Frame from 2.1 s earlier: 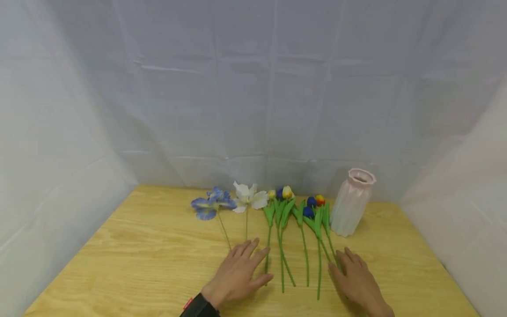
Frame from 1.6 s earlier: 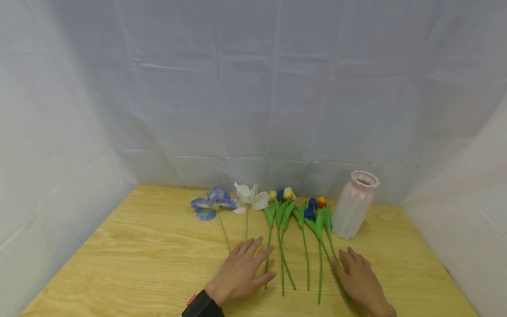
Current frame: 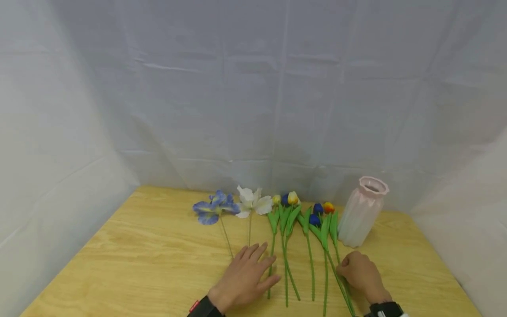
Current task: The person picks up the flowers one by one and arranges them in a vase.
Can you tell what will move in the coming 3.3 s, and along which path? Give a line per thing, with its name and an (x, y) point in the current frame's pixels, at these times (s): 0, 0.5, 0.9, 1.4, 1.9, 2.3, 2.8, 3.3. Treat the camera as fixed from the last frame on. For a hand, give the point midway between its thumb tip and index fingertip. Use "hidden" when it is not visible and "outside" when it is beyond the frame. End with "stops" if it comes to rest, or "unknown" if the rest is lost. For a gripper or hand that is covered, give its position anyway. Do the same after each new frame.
yellow and red tulip: (335, 244) (341, 221) (346, 211) (366, 190) (398, 171) (417, 151) (429, 135) (434, 120)
left hand: (271, 263) (268, 263) (269, 262) (285, 246) (297, 238) (299, 229) (304, 222) (311, 214)
right hand: (334, 269) (333, 248) (335, 241) (349, 221) (373, 203) (384, 185) (393, 169) (394, 153)

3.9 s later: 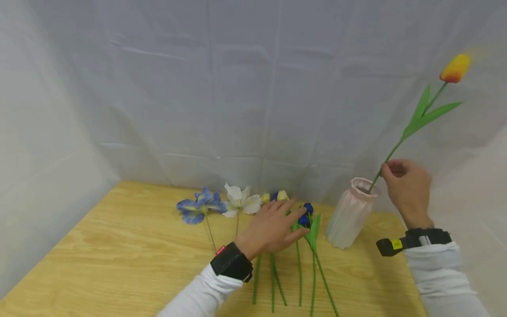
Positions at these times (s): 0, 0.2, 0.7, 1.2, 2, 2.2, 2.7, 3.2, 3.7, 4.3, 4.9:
yellow and red tulip: (407, 133) (399, 140) (392, 147) (392, 149) (368, 175) stops
blue tulip with white thread: (314, 250) (314, 250) (314, 250) (314, 250) (314, 250) (314, 250) (314, 250) (314, 250) (314, 250) (313, 251) (322, 239)
left hand: (299, 218) (295, 221) (285, 226) (282, 232) (276, 233) (271, 233) (254, 238) (241, 240) stops
right hand: (375, 166) (371, 172) (364, 182) (364, 186) (367, 191) (368, 196) (330, 223) (310, 237) (307, 245) (306, 251) (314, 239)

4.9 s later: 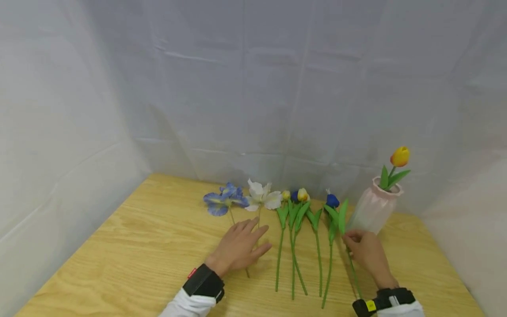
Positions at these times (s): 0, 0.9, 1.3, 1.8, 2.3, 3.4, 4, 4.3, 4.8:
blue tulip with white thread: (343, 235) (360, 226) (376, 216) (401, 211) (432, 204) (476, 162) (461, 151) (441, 156) (419, 169)
left hand: (262, 233) (290, 233) (308, 235) (313, 238) (314, 239) (327, 223) (331, 217) (326, 219) (317, 225)
right hand: (334, 235) (350, 226) (363, 218) (385, 215) (405, 209) (443, 169) (433, 159) (414, 167) (392, 185)

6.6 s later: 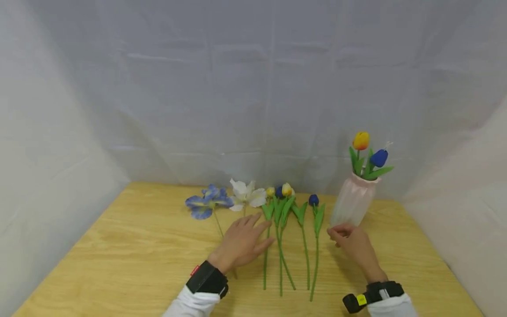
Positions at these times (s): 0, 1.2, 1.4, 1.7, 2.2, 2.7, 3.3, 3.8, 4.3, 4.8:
blue tulip: (317, 240) (317, 240) (317, 238) (318, 237) (320, 235) (322, 218) (371, 195) (391, 189) (406, 162) (438, 137)
left hand: (265, 228) (271, 232) (274, 233) (278, 235) (276, 234) (276, 230) (288, 223) (300, 220) (316, 212) (323, 202)
right hand: (320, 228) (311, 238) (310, 238) (311, 243) (312, 240) (313, 227) (356, 209) (376, 203) (388, 177) (408, 155)

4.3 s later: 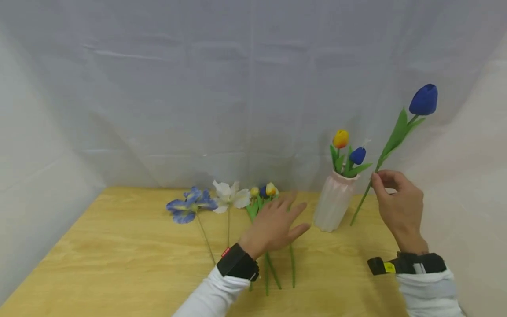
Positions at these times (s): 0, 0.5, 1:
blue tulip: (382, 159) (411, 135) (413, 113)
left hand: (299, 211) (306, 201) (311, 195)
right hand: (366, 174) (384, 153) (385, 131)

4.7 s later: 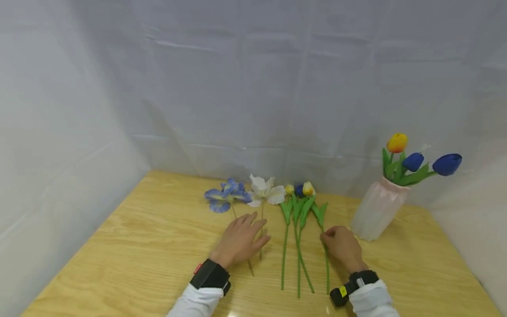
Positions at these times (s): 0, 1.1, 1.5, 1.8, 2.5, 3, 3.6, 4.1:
white tulip: (322, 230) (337, 215) (356, 203) (369, 204) (415, 205) (437, 187) (505, 158) outside
right hand: (314, 234) (327, 218) (343, 212) (355, 213) (394, 217) (411, 201) (450, 172) (450, 147)

